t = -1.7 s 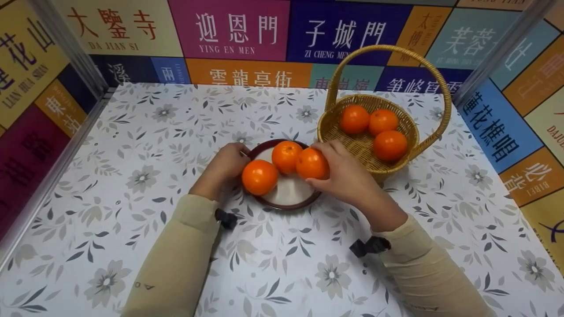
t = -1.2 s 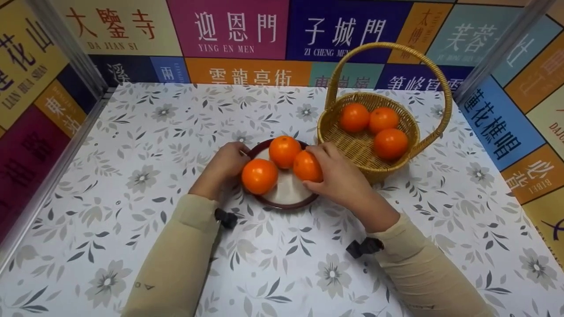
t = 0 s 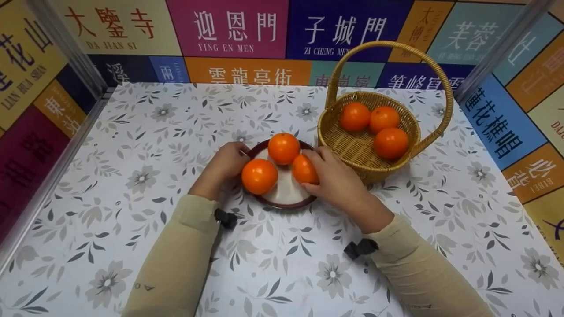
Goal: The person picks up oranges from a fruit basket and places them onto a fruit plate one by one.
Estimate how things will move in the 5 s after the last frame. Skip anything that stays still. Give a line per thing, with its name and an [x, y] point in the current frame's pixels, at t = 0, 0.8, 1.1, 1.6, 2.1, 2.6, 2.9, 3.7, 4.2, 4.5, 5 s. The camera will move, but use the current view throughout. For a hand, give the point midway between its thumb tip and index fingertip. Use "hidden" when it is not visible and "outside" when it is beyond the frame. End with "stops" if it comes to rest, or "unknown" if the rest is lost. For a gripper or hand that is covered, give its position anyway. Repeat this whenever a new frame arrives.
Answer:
orange: [391, 143] [391, 143] [391, 143] [391, 143] [391, 143] [384, 141] [380, 140] stops
right hand: [307, 164] [310, 162] [312, 159] [327, 141] [347, 126] [368, 123] [373, 125] [379, 139] stops

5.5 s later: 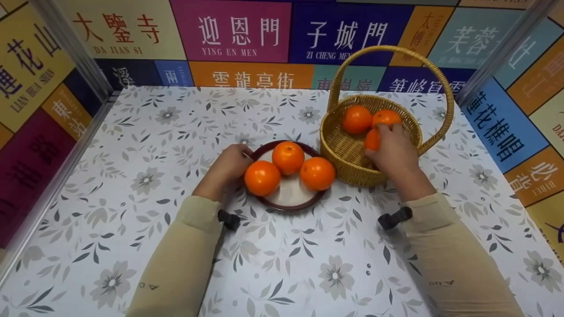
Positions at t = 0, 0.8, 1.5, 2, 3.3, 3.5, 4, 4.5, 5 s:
orange: [377, 141] [373, 137] [371, 136] [364, 136] [314, 165] [305, 174] [294, 190] [292, 192] [289, 194]
right hand: [378, 134] [375, 130] [373, 128] [365, 129] [314, 160] [305, 171] [293, 188] [290, 192] [287, 194]

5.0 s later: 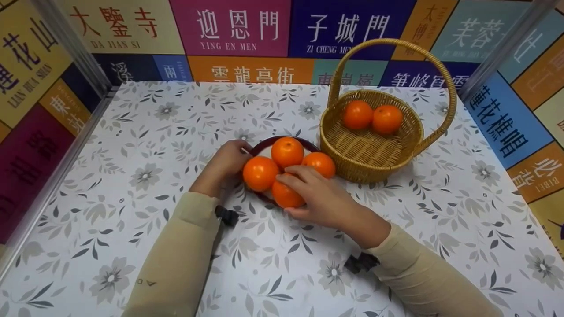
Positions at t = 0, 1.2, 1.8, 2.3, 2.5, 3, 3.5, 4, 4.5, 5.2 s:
right hand: [287, 190] [284, 189] [284, 188] [286, 188] [286, 186] [295, 161] [331, 115] [355, 100] [371, 102] [373, 109]

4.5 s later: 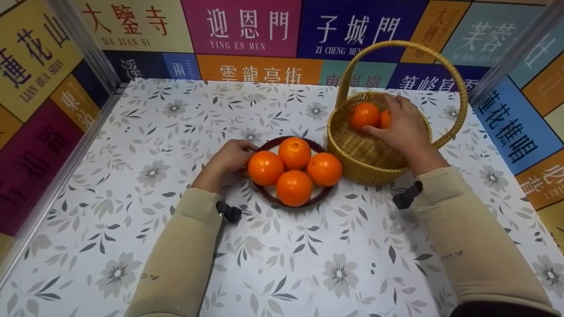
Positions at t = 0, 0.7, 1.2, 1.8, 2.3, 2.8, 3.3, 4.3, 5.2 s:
orange: [389, 120] [388, 121] [388, 121] [387, 123] [388, 125] [386, 128] [381, 127] [360, 133] [344, 149]
right hand: [379, 105] [381, 111] [388, 116] [391, 118] [390, 118] [390, 121] [383, 121] [360, 128] [345, 144]

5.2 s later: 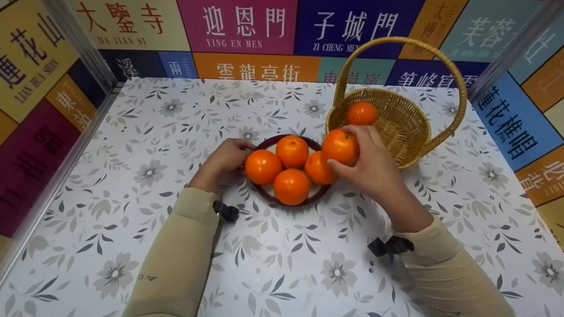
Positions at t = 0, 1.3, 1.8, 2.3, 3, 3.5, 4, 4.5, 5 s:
orange: [340, 147] [322, 187] [320, 185] [318, 182] stops
left hand: [261, 150] [260, 150] [261, 150] [260, 150] [260, 150] [260, 150] [259, 152] [260, 158] [260, 164]
right hand: [343, 142] [322, 183] [321, 181] [319, 178] [318, 175] [317, 176] [318, 174] [337, 124] [357, 85]

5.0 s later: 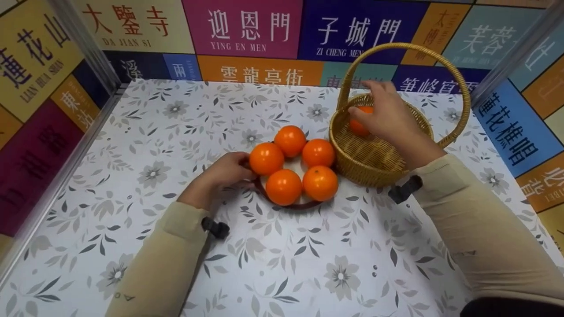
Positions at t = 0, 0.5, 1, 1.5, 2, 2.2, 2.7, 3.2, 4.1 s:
right hand: [361, 90] [366, 95] [366, 106] [364, 111] [364, 113] [365, 114] [366, 114] [369, 113] [361, 113]

